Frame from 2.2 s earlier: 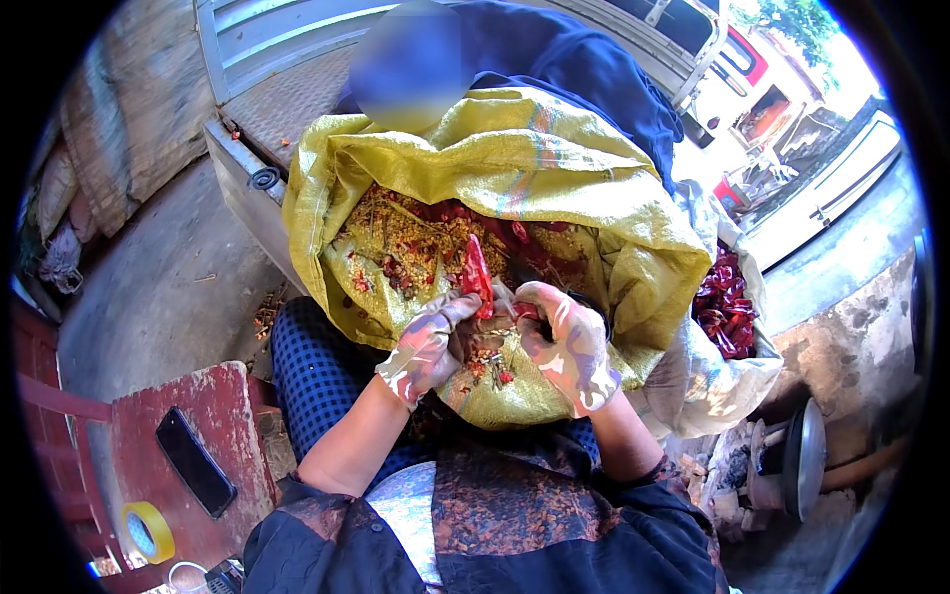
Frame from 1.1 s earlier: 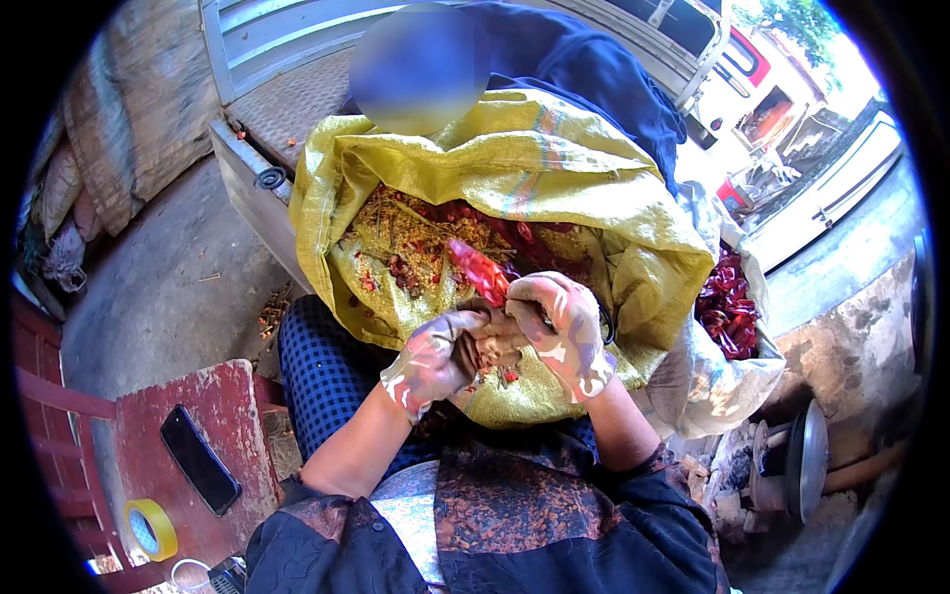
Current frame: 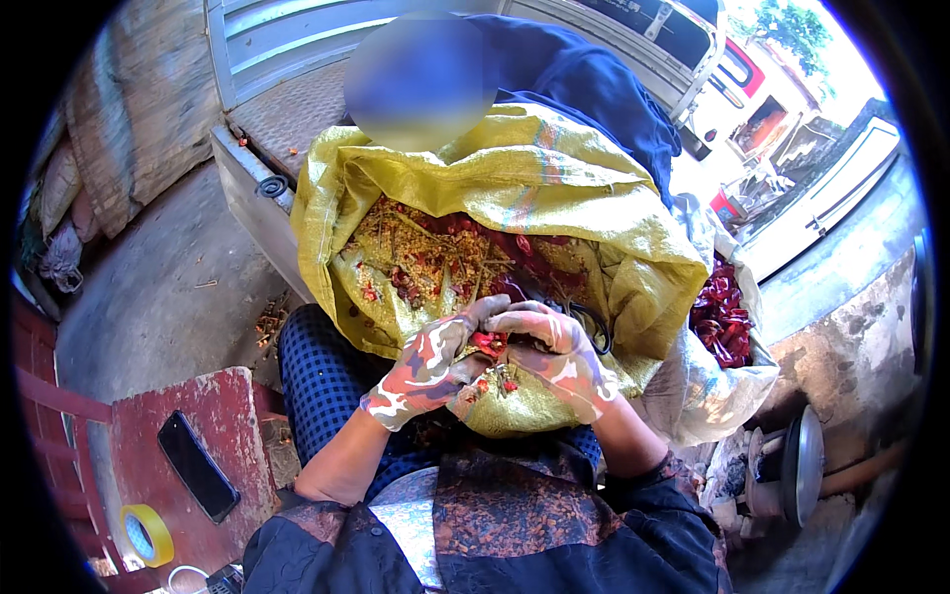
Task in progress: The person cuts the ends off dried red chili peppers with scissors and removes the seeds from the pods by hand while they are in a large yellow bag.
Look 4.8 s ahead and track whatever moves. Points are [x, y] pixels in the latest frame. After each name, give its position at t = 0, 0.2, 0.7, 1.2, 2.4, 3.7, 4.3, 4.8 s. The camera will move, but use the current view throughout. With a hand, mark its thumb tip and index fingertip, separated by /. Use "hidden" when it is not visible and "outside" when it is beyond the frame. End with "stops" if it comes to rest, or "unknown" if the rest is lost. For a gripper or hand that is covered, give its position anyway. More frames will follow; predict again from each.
black-handled scissors: [585, 321] [585, 321] [586, 337] [561, 362] [514, 380] [617, 328] [604, 316] [587, 300]
bunch of dried red chilies: [488, 343] [494, 335] [483, 322] [479, 320] [459, 306] [426, 297] [447, 308] [465, 324]
left hand: [485, 368]/[502, 304] [481, 365]/[498, 327] [476, 354]/[498, 314] [471, 340]/[491, 311] [455, 316]/[460, 294] [416, 312]/[439, 302] [454, 340]/[465, 314] [493, 353]/[487, 330]
right hand: [507, 357]/[496, 332] [565, 341]/[569, 310] [606, 367]/[605, 344] [574, 401]/[595, 366] [522, 423]/[509, 414] [613, 343]/[630, 346] [556, 293]/[567, 285] [577, 309]/[581, 302]

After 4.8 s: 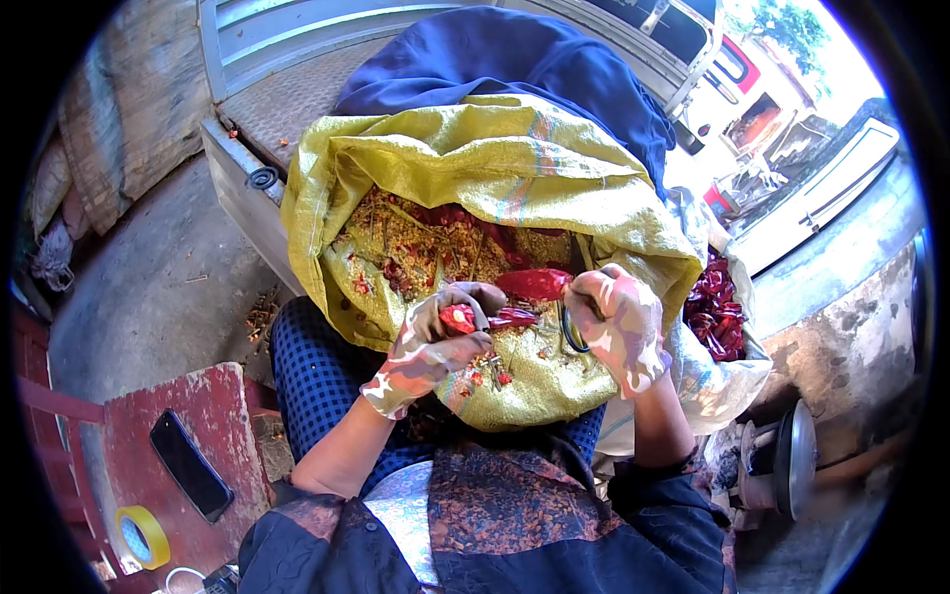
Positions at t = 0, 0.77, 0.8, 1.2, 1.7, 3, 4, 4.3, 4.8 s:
bunch of dried red chilies: [459, 318] [474, 328] [475, 328] [474, 327] [467, 329] [432, 304] [463, 321] [463, 323] [433, 303]
left hand: [487, 348]/[482, 324] [495, 367]/[501, 318] [494, 369]/[500, 323] [471, 359]/[483, 328] [471, 339]/[489, 344] [455, 318]/[454, 318] [492, 357]/[489, 304] [481, 373]/[483, 330] [447, 321]/[447, 313]
right hand: [572, 303]/[576, 296] [507, 341]/[501, 321] [506, 340]/[501, 320] [502, 307]/[501, 317] [495, 331]/[485, 311] [528, 304]/[525, 292] [500, 334]/[489, 318] [504, 313]/[502, 306] [522, 329]/[509, 310]

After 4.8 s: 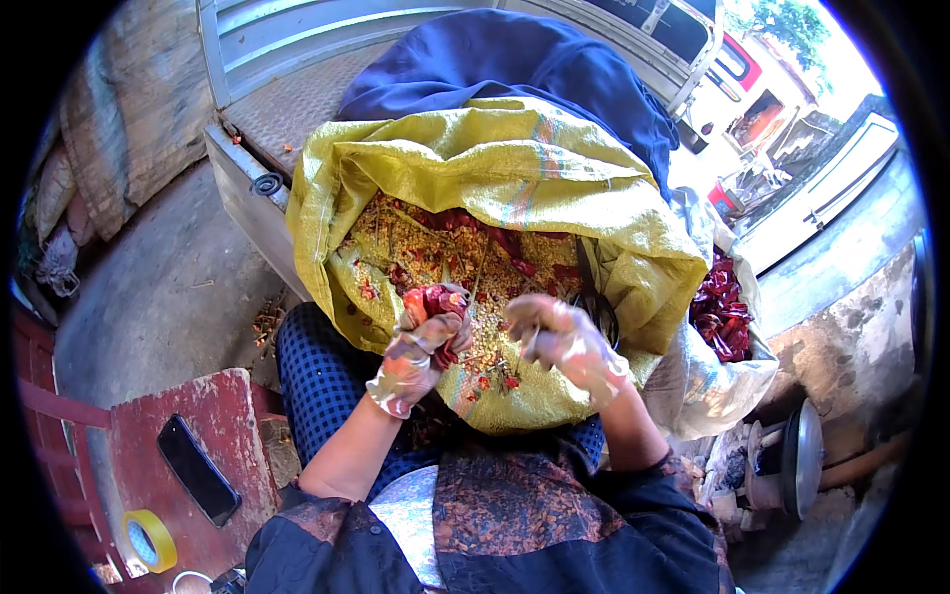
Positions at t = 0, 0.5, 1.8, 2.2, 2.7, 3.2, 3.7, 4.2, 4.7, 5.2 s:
black-handled scissors: [591, 297] [591, 297] [591, 297] [591, 297] [588, 300] [618, 342] [538, 343] [532, 341] [528, 348] [526, 348]
bunch of dried red chilies: [438, 307] [439, 312] [456, 319] [463, 316] [455, 313] [446, 310] [449, 313] [450, 318] stops
left hand: [452, 326]/[452, 317] [458, 340]/[455, 314] [472, 338]/[476, 317] [474, 334]/[473, 309] [461, 326]/[461, 311] [453, 315]/[455, 304] [455, 326]/[466, 322] [456, 334]/[466, 330] [446, 342]/[462, 338] [453, 346]/[463, 319]
right hand: [527, 332]/[514, 314] [534, 268]/[536, 255] [499, 314]/[494, 309] [507, 306]/[499, 306] [593, 323]/[608, 301] [610, 355]/[618, 354] [544, 393]/[566, 336] [534, 397]/[563, 335] [531, 400]/[558, 337] [532, 390]/[557, 340]

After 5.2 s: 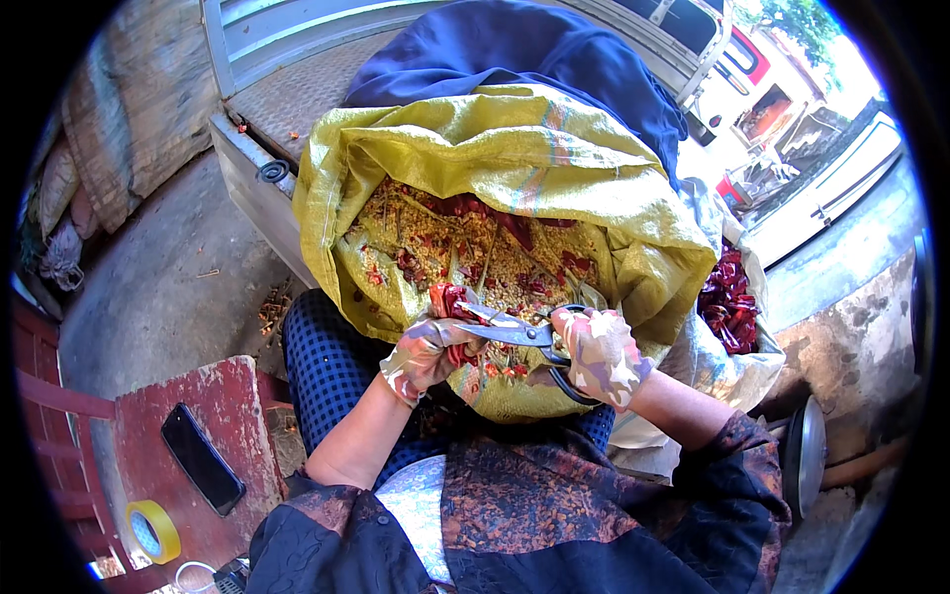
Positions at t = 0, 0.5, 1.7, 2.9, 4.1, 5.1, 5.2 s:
black-handled scissors: [534, 336] [540, 346] [586, 266] stops
small red chili with curved stem: hidden hidden hidden hidden hidden [526, 260] [510, 282]
left hand: [461, 332]/[472, 306] [471, 337]/[476, 311] [455, 307]/[463, 287] [491, 336]/[497, 307] [478, 334]/[476, 299] [466, 307]/[490, 284] [462, 310]/[483, 289]
right hand: [539, 378]/[566, 328] [541, 383]/[567, 351] [521, 245]/[539, 240] [499, 312]/[491, 298] [526, 283]/[516, 286] [551, 281]/[547, 270] [529, 315]/[529, 303]

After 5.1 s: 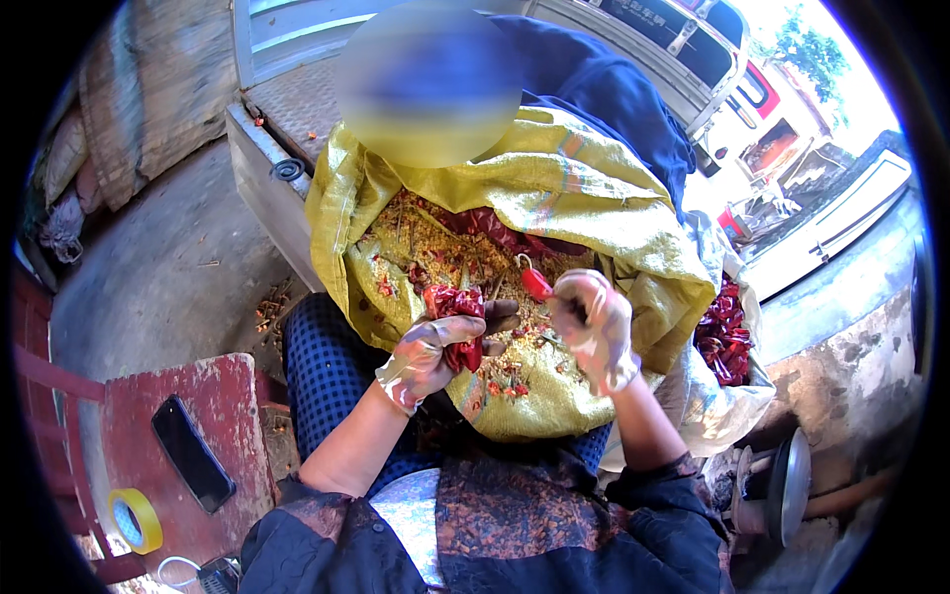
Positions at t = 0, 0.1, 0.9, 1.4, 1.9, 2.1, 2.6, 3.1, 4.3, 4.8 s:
bunch of dried red chilies: [456, 312] [458, 314] [468, 320] [464, 328] [450, 318] [444, 312] [450, 311] [474, 320] [479, 340] [473, 339]
small red chili with curved stem: [536, 284] [519, 304] hidden hidden hidden hidden hidden hidden hidden hidden
dark red dried chili: hidden hidden hidden hidden hidden hidden [531, 251] [492, 305] hidden hidden
left hand: [474, 326]/[498, 304] [470, 328]/[490, 308] [482, 337]/[494, 323] [472, 331]/[488, 332] [459, 323]/[477, 309] [451, 312]/[479, 287] [460, 316]/[481, 285] [475, 326]/[497, 314] [487, 349]/[504, 339] [488, 355]/[498, 351]
right hand: [558, 306]/[556, 295] [534, 338]/[536, 326] [511, 315]/[510, 302] [498, 332]/[494, 318] [528, 295]/[522, 310] [542, 306]/[542, 308] [551, 276]/[547, 274] [489, 375]/[493, 357] [524, 315]/[514, 319] [501, 339]/[500, 330]

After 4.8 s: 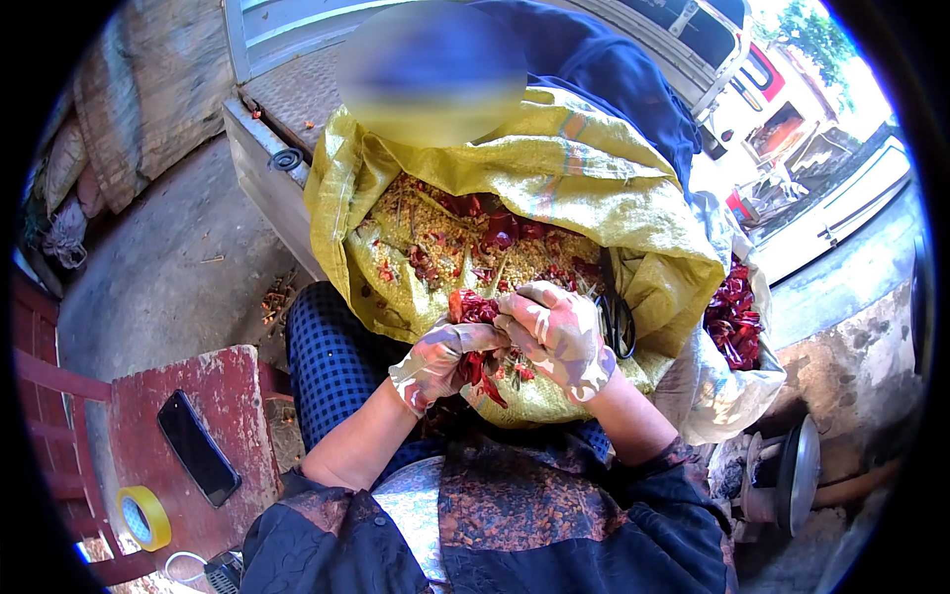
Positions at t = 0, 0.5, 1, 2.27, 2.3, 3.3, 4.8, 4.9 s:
bunch of dried red chilies: [475, 322] [478, 321] [480, 327] [437, 298] [443, 302] [563, 278] hidden hidden
left hand: [491, 339]/[502, 334] [497, 333]/[496, 340] [490, 332]/[497, 343] [454, 290]/[457, 302] [451, 288]/[460, 297] [475, 303]/[529, 278] [450, 293]/[493, 280] [463, 300]/[495, 276]
right hand: [504, 321]/[502, 313] [511, 297]/[509, 302] [512, 315]/[504, 306] [518, 265]/[510, 246] [509, 279]/[505, 253] [565, 295]/[576, 255] [511, 218]/[507, 208] [526, 222]/[521, 207]

